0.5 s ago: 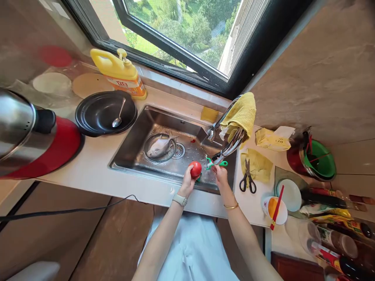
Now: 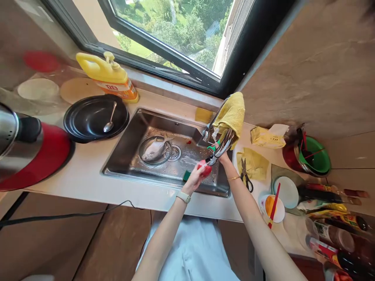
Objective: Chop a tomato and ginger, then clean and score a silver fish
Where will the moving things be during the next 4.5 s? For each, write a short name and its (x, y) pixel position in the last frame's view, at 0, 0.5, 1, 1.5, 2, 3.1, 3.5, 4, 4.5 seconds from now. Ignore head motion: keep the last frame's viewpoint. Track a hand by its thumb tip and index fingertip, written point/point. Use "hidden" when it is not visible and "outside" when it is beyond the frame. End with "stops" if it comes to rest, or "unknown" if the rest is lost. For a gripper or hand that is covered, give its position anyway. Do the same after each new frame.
red tomato: (205, 169) (202, 168) (179, 166) (161, 181) (128, 198) outside outside outside outside
green peeler: (228, 163) (242, 163) (255, 163) (255, 166) stops
left hand: (206, 166)/(205, 162) (202, 163)/(199, 162) (183, 168)/(177, 159) (168, 182)/(155, 175) (136, 199)/(115, 193) outside outside outside outside

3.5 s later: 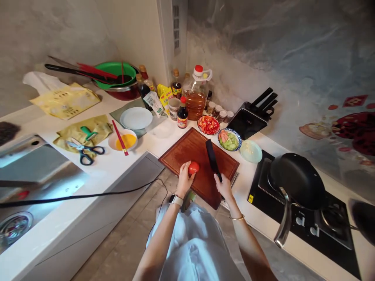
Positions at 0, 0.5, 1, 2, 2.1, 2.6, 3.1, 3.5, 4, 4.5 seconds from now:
black kitchen knife: (213, 160) (211, 163) (210, 164) (203, 162) (200, 159) (203, 158) (202, 163) (205, 168) (205, 170) (201, 168)
left hand: (196, 172)/(193, 163) (199, 178)/(196, 166) (198, 167)/(193, 158) (199, 165)/(195, 163) (199, 165)/(195, 163) (195, 165)/(192, 161) unknown
right hand: (216, 175)/(215, 177) (217, 180)/(217, 184) (219, 181)/(220, 185) (211, 178)/(212, 183) (208, 175)/(209, 180) (209, 173)/(208, 177) (209, 180)/(210, 183) (209, 184)/(211, 189) stops

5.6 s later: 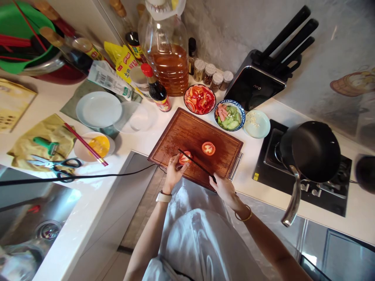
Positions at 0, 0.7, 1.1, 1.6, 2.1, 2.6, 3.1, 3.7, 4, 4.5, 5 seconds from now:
black kitchen knife: (196, 164) (192, 158) (191, 155) (194, 158) (193, 156) (195, 162) (194, 160) (194, 160) (194, 159) (193, 158) (195, 156)
right hand: (210, 177)/(213, 179) (205, 174)/(208, 175) (203, 171)/(205, 172) (206, 173)/(209, 174) (203, 172)/(206, 173) (210, 175)/(213, 177) (209, 172)/(211, 173) (209, 172)/(212, 174) (209, 172)/(212, 174) (207, 171)/(210, 173) (206, 170)/(209, 171)

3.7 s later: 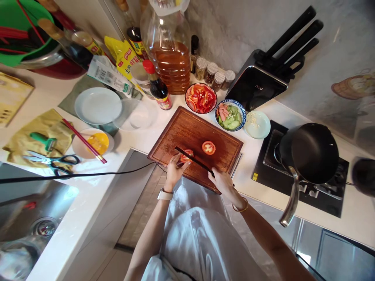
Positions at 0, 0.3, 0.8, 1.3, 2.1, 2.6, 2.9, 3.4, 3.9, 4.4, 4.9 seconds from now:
black kitchen knife: (194, 159) (194, 158) (193, 157) (195, 155) (201, 148) (216, 154) (220, 154) (210, 156) (211, 155) (193, 143) (196, 144)
small tomato core piece: hidden hidden hidden hidden (193, 148) (194, 146) (187, 145) (174, 143) stops
left hand: (189, 161)/(184, 154) (190, 160)/(185, 154) (191, 160)/(185, 153) (192, 158)/(186, 152) (188, 167)/(183, 156) (196, 149)/(199, 146) (191, 148)/(192, 148) (194, 153)/(193, 151) (183, 155)/(183, 156) (184, 163)/(181, 167) (183, 165)/(180, 166)
right hand: (209, 172)/(211, 173) (209, 172)/(211, 173) (207, 171)/(209, 172) (206, 169)/(209, 171) (210, 166)/(209, 169) (220, 171)/(220, 176) (222, 172)/(222, 178) (217, 174)/(218, 180) (211, 174)/(213, 178) (191, 164)/(196, 162) (191, 167)/(197, 162)

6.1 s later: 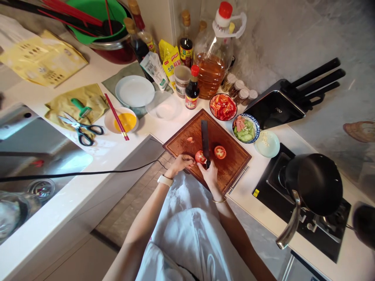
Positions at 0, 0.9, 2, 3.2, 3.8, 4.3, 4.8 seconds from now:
black kitchen knife: (205, 142) (210, 161) (212, 166) (210, 165) (201, 157) (209, 162) (206, 163)
left hand: (195, 161)/(194, 163) (196, 155)/(197, 146) (206, 165)/(200, 155) (204, 166)/(200, 158) (201, 169)/(197, 160) (199, 168)/(198, 155) (199, 167)/(197, 158)
right hand: (199, 163)/(205, 159) (211, 179)/(213, 181) (220, 183)/(221, 190) (218, 183)/(218, 189) (209, 174)/(210, 176) (218, 177)/(218, 182) (215, 182)/(215, 187)

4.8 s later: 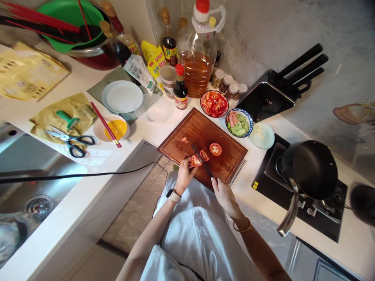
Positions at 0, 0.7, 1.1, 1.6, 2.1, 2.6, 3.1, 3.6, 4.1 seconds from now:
red tomato: (195, 161) (195, 161) (194, 161) (196, 161) (201, 158) stops
black kitchen knife: (202, 162) (199, 158) (194, 154) (207, 152) (207, 155) (207, 154) (208, 156) (202, 149) (208, 150)
left hand: (196, 167)/(193, 158) (196, 166)/(193, 159) (195, 167)/(193, 159) (199, 166)/(193, 153) (207, 162)/(198, 151) stops
right hand: (213, 179)/(214, 185) (209, 173)/(210, 179) (204, 172)/(205, 175) (217, 171)/(217, 175) (218, 170)/(219, 173) (216, 169)/(218, 173) (218, 170)/(220, 176) (211, 164)/(213, 168) (217, 167)/(216, 172)

